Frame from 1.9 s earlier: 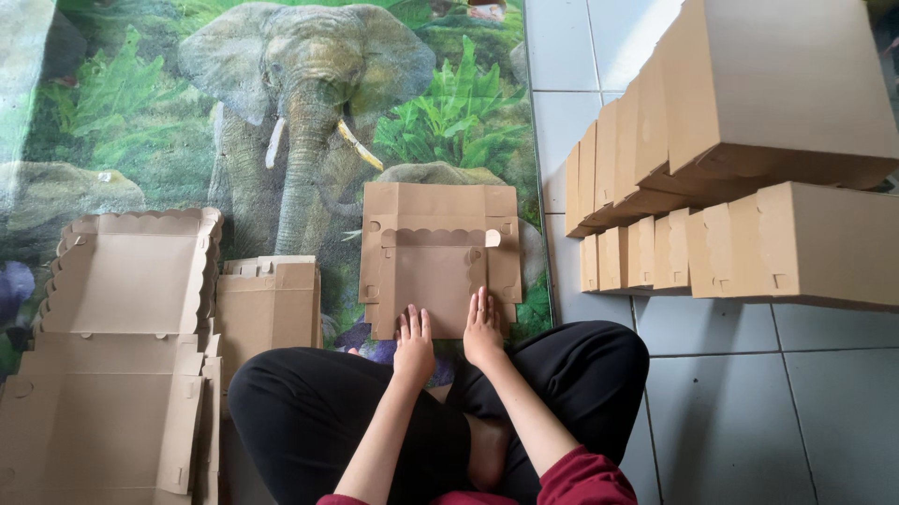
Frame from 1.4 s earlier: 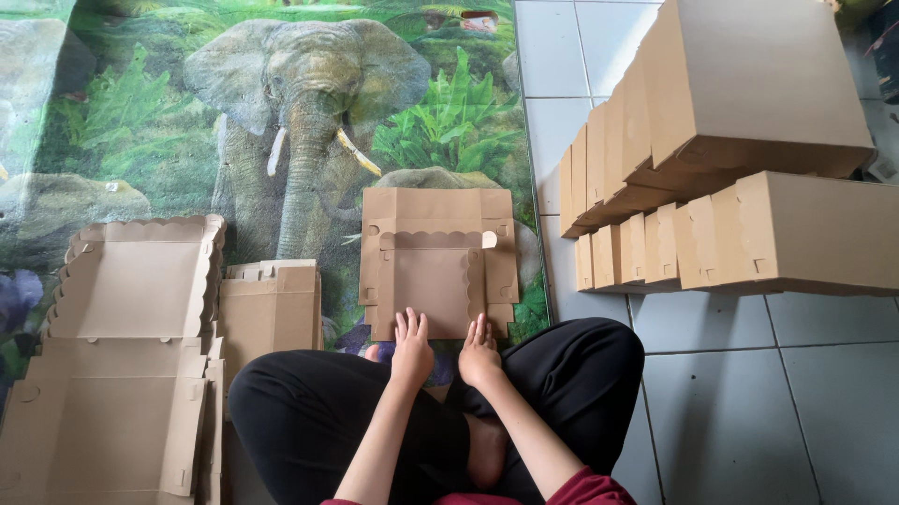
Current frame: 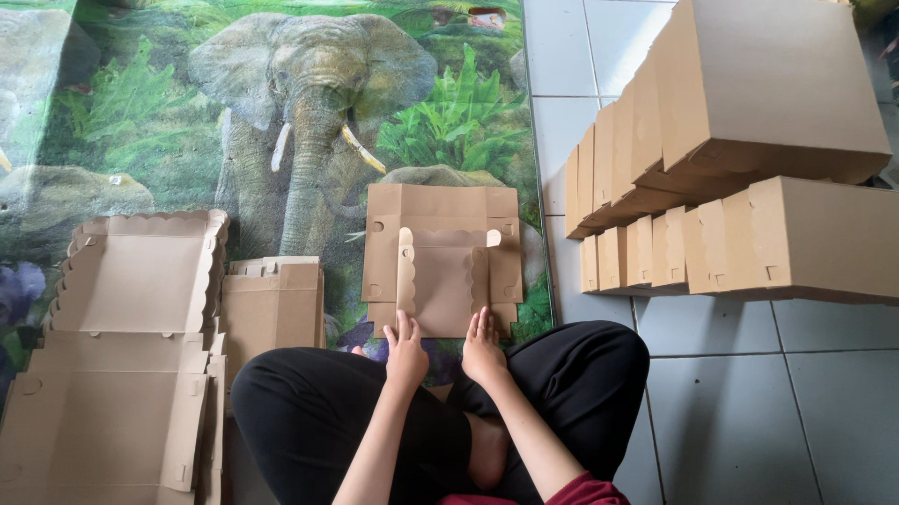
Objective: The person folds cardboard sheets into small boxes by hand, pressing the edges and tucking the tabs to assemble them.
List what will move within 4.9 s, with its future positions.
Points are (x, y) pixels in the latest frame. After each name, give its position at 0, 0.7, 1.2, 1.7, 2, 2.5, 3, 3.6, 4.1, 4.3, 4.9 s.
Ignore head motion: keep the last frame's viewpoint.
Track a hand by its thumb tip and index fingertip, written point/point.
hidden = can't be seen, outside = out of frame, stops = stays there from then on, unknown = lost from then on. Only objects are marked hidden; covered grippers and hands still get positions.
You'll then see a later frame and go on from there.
right hand: (475, 356)/(477, 317) (484, 342)/(487, 302) (443, 348)/(409, 320) (424, 330)/(401, 298) (425, 323)/(399, 282) (427, 298)/(398, 263) (423, 313)/(398, 277) (438, 342)/(412, 313) (456, 365)/(423, 330) (456, 347)/(429, 325) (488, 320)/(476, 297)

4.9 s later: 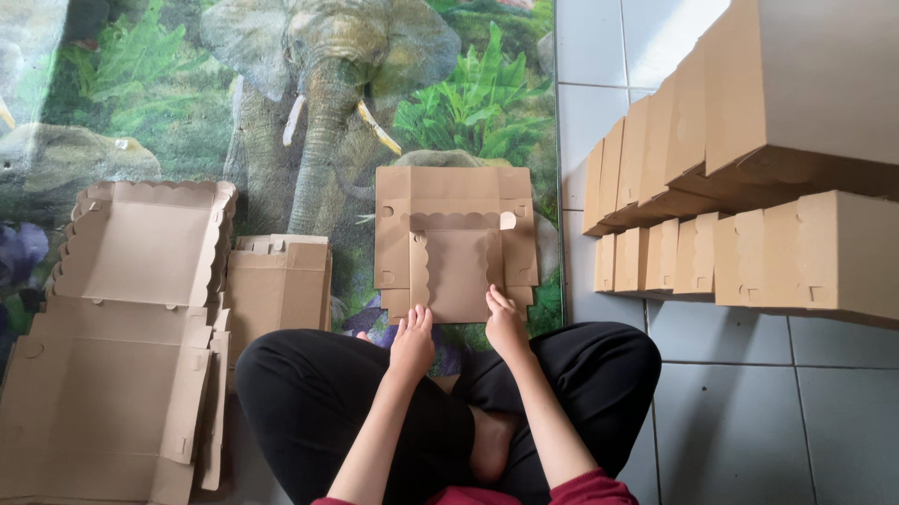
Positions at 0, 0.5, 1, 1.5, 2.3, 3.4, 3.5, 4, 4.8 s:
left hand: (425, 340)/(427, 310) (443, 314)/(417, 287) (458, 331)/(418, 281) (458, 345)/(417, 280) (455, 344)/(417, 286) (457, 347)/(418, 287) (453, 338)/(417, 287) (425, 312)/(414, 286) (459, 345)/(417, 286)
right hand: (499, 316)/(487, 292) (493, 277)/(487, 258) (496, 256)/(496, 223) (493, 250)/(491, 214) (417, 262)/(397, 229) (424, 282)/(406, 253) (426, 283)/(408, 254) (440, 292)/(427, 271) (416, 270)/(410, 245)

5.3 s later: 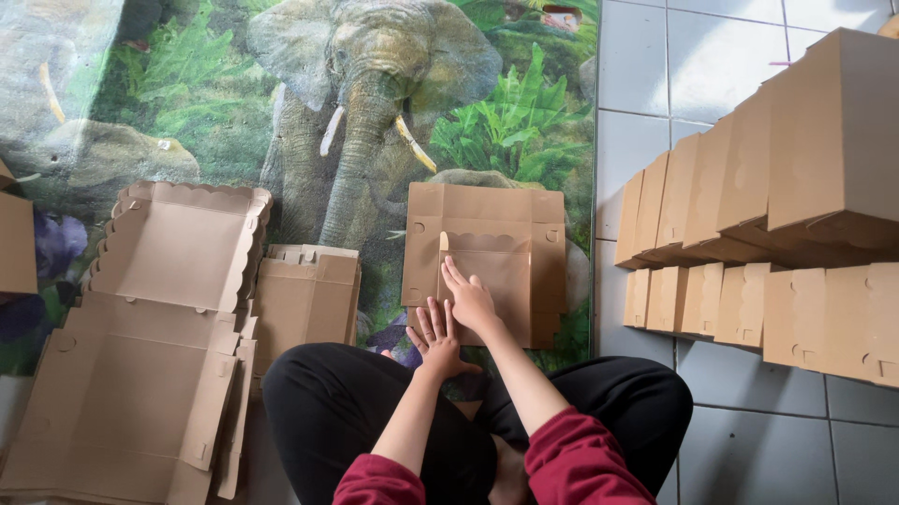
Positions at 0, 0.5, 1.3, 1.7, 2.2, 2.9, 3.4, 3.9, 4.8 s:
left hand: (483, 372)/(445, 303) (479, 341)/(485, 314) (484, 344)/(457, 308) (482, 343)/(455, 306) (481, 342)/(454, 305) (481, 341)/(454, 305) (481, 341)/(454, 305) (473, 348)/(460, 323) (480, 340)/(453, 305)
right hand: (460, 306)/(444, 267) (508, 323)/(495, 299) (510, 288)/(507, 248) (503, 276)/(499, 240) (506, 297)/(497, 264) (535, 263)/(521, 254) (504, 280)/(513, 259) (447, 280)/(450, 254) (516, 286)/(516, 247)

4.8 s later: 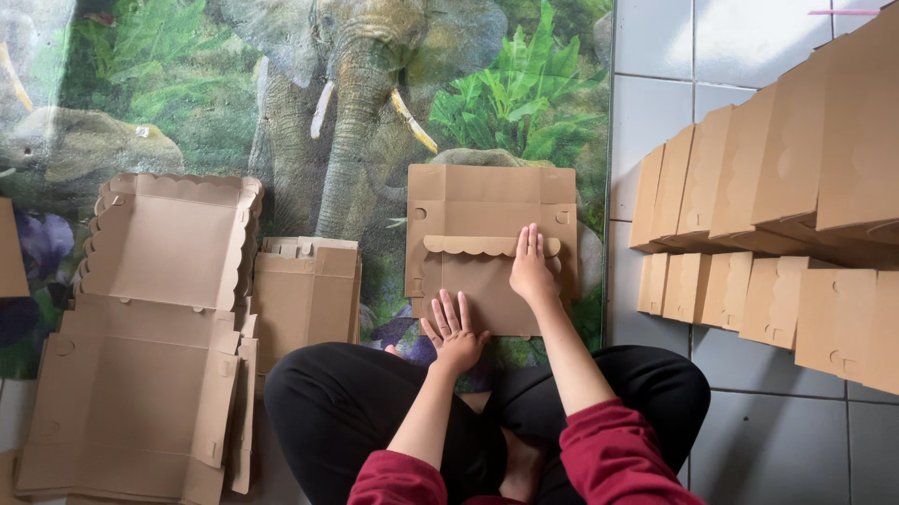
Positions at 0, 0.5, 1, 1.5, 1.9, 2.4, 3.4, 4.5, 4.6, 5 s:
left hand: (490, 333)/(461, 296) (481, 334)/(463, 304) (491, 333)/(461, 296) (491, 335)/(460, 297) (491, 334)/(461, 297) (491, 335)/(460, 298) (464, 330)/(452, 304) (469, 287)/(452, 260) (470, 280)/(452, 253) (469, 273)/(451, 241)
right hand: (527, 273)/(526, 231) (466, 268)/(470, 229) (514, 285)/(503, 241) (526, 327)/(541, 286) (501, 312)/(516, 282) (498, 286)/(522, 254) (507, 358)/(523, 325) stops

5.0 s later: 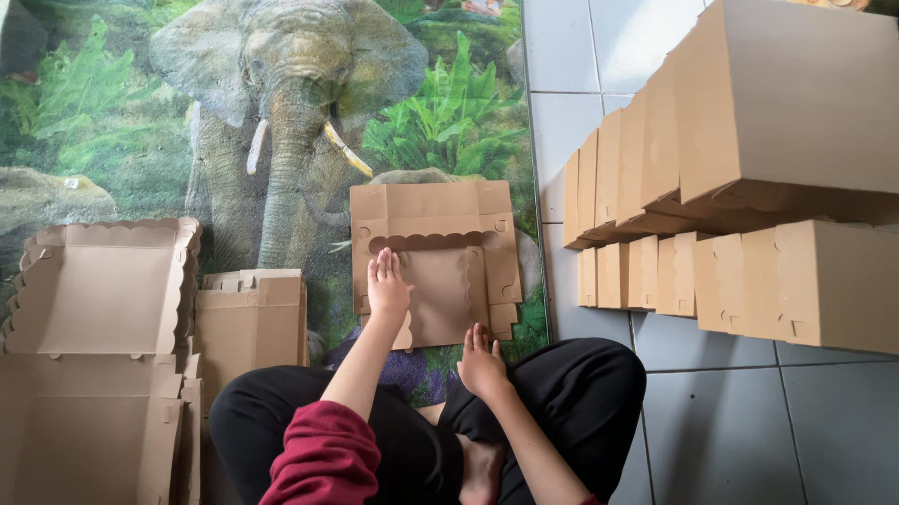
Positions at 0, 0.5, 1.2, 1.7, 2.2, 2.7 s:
scalloped brown cardboard box blank: (435, 264) (433, 265) (434, 267) (431, 279) (413, 248) (438, 223)
left hand: (413, 286)/(392, 258) (429, 372)/(397, 333) (391, 344)/(383, 335) (372, 356)/(372, 333) (327, 351)/(324, 339) (341, 339)/(341, 335)
right hand: (460, 364)/(470, 333) (455, 363)/(469, 331) (488, 330)/(490, 313) (468, 333)/(477, 327) (503, 302)/(508, 297) (492, 157)/(499, 137)

